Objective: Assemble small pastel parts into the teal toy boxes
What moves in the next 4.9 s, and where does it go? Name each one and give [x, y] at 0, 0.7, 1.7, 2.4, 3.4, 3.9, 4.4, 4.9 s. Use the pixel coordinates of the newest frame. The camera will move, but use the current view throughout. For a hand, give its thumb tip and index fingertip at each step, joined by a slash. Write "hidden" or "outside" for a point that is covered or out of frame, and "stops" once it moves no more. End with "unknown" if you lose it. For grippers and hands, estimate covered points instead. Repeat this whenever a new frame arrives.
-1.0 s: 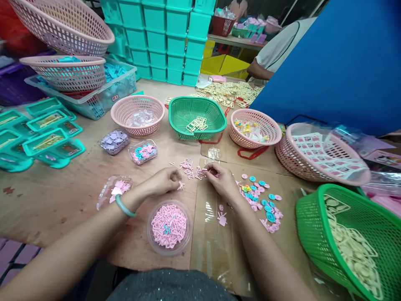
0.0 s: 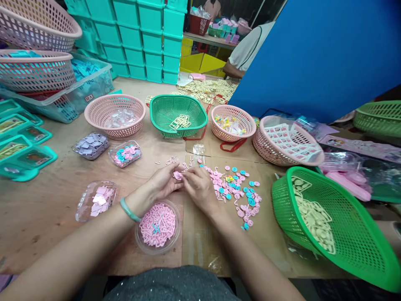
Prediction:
clear tray of flat pink pieces: [97, 201] [96, 203] [94, 205] [107, 194] [108, 191] stops
round clear bowl of pink hooks: [158, 226] [158, 226] [158, 226] [158, 226] [158, 226] [158, 226] [158, 226] [156, 238]
bunch of small pink hooks: [179, 161] [179, 161] [179, 161] [179, 161] [175, 168] [174, 173] [173, 178] [177, 176]
left hand: [179, 164]/[184, 167] [99, 197]/[93, 182] [154, 175]/[154, 175] [95, 194]/[94, 194] [151, 172]/[157, 174] [160, 170]/[162, 170] [159, 204]/[157, 205] [149, 214]/[153, 205]
right hand: [185, 176]/[181, 173] [169, 190]/[164, 189] [171, 165]/[169, 167] [181, 181]/[181, 182] [181, 157]/[173, 154] [175, 178]/[167, 176] [177, 177]/[175, 175] [158, 224]/[153, 218]

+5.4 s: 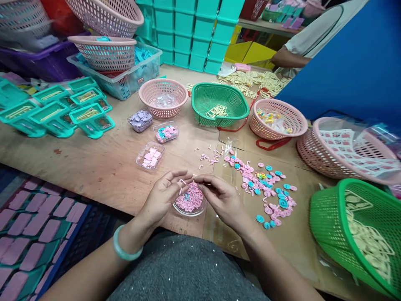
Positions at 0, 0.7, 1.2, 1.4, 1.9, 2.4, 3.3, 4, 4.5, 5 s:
clear tray of flat pink pieces: [150, 156] [150, 156] [150, 156] [150, 156] [150, 156] [150, 156] [150, 156] [150, 156] [148, 143] [150, 141]
bunch of small blue hooks: [186, 197] [186, 197] [173, 191] [165, 189] [175, 199] [172, 197] [174, 194] [144, 180] [142, 172] [141, 166]
bunch of small pink hooks: [210, 156] [210, 156] [210, 156] [210, 156] [210, 156] [210, 156] [210, 156] [210, 156] [205, 158] [201, 154]
left hand: [187, 181]/[187, 172] [185, 189]/[188, 175] [172, 179]/[181, 177] [165, 178]/[170, 177] [179, 187]/[187, 189] [178, 187]/[182, 185] [177, 183]/[185, 185] [153, 179]/[153, 172] [147, 167]/[152, 160] [187, 151]/[191, 144]
right hand: [200, 186]/[192, 180] [193, 197]/[192, 198] [192, 188]/[188, 188] [185, 196]/[189, 198] [200, 185]/[198, 188] [196, 191]/[195, 192] [203, 202]/[203, 203] [179, 182]/[176, 182] [206, 160]/[209, 148] [206, 147]/[213, 138]

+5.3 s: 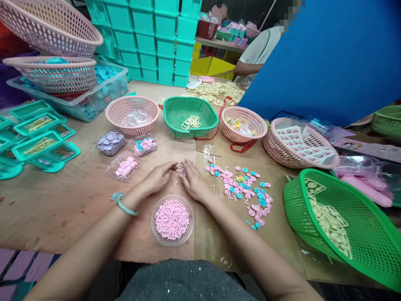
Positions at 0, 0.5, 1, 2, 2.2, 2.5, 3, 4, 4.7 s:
round clear bowl of pink hooks: [172, 220] [172, 220] [175, 212] [173, 212] [173, 212] [173, 212] [173, 211] [163, 171] [163, 171]
pile of pink and blue discs: [246, 188] [246, 188] [246, 188] [246, 188] [246, 188] [246, 188] [246, 188] [228, 186] [231, 193]
left hand: [174, 171]/[181, 162] [165, 190]/[168, 184] [162, 200]/[164, 207] [181, 170]/[185, 172] [179, 173]/[183, 173] [177, 175]/[182, 174] [163, 192]/[166, 186] [214, 197]/[212, 175] [231, 185]/[228, 174]
right hand: [177, 174]/[180, 160] [165, 168]/[169, 169] [176, 169]/[183, 186] [186, 172]/[184, 171] [184, 172]/[182, 171] [181, 174]/[180, 173] [182, 179]/[179, 181] [234, 172]/[228, 164] [237, 173]/[237, 170]

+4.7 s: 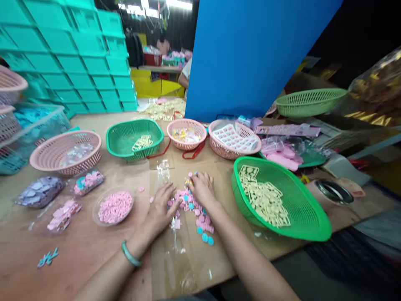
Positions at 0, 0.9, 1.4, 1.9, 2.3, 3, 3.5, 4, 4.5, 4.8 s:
pile of pink and blue discs: [191, 205] [196, 204] [198, 206] [198, 206] [198, 206] [198, 206] [198, 206] [198, 206] [198, 206] [182, 207]
handful of pink and blue discs: hidden hidden [177, 188] [180, 197] [174, 201] [175, 221] [40, 232] hidden hidden hidden
left hand: [179, 200]/[177, 189] [187, 176]/[191, 169] [178, 183]/[182, 181] [177, 185]/[186, 186] [172, 185]/[182, 186] [173, 203]/[186, 204] [31, 221]/[35, 215] [62, 173]/[57, 172] [141, 216]/[149, 217] [151, 210]/[150, 204]
right hand: [189, 184]/[190, 181] [202, 174]/[193, 168] [202, 182]/[195, 176] [196, 179]/[190, 173] [192, 184]/[186, 182] [208, 197]/[202, 194] [67, 219]/[58, 210] [123, 181]/[122, 182] [145, 193]/[140, 197] [171, 196]/[166, 196]

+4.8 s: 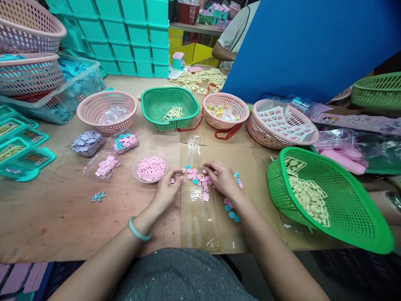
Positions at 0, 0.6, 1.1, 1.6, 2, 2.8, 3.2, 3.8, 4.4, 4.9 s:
pile of pink and blue discs: [210, 181] [230, 182] stops
handful of pink and blue discs: [173, 180] [182, 189] [176, 192] [179, 196] [185, 195] [183, 202] [189, 200] [188, 199] [188, 195] [186, 199]
left hand: [184, 178]/[183, 172] [183, 181]/[187, 182] [176, 184]/[180, 183] [179, 185]/[184, 185] [180, 184]/[189, 183] [186, 190]/[191, 190] [192, 188]/[198, 188] [188, 186]/[194, 187] [189, 183]/[195, 183] [187, 186]/[193, 185]
right hand: [203, 169]/[198, 168] [193, 172]/[190, 173] [190, 174]/[187, 174] [197, 184]/[194, 180] [200, 182]/[194, 180] [215, 182]/[211, 180] [208, 179]/[204, 179] [208, 172]/[201, 172] [215, 178]/[210, 176] [210, 182]/[210, 184]

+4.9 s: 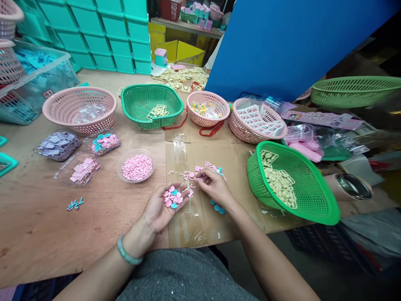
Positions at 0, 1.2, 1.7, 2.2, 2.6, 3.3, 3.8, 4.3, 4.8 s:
clear tray of pink and blue discs: [105, 143] [105, 143] [105, 143] [105, 143] [105, 143] [101, 145] [145, 138] [166, 153] [166, 153]
handful of pink and blue discs: [173, 197] [176, 199] [177, 196] [175, 193] [159, 196] [78, 138] hidden hidden hidden
single pink disc: hidden [147, 209] [147, 209] [147, 209] [147, 209] [147, 209] [147, 209] [162, 204] [178, 199]
left hand: [173, 185]/[179, 183] [176, 187]/[183, 186] [175, 184]/[182, 184] [173, 180]/[181, 179] [156, 181]/[161, 177] [74, 123]/[82, 127] [130, 117]/[133, 115] [153, 218]/[161, 204] [185, 191]/[189, 189]
right hand: [195, 179]/[195, 181] [200, 181]/[198, 185] [196, 170]/[193, 173] [190, 174]/[188, 175] [162, 180]/[155, 175] [113, 137]/[112, 136] [158, 139]/[155, 140] [196, 157]/[195, 156] [206, 179]/[202, 175]

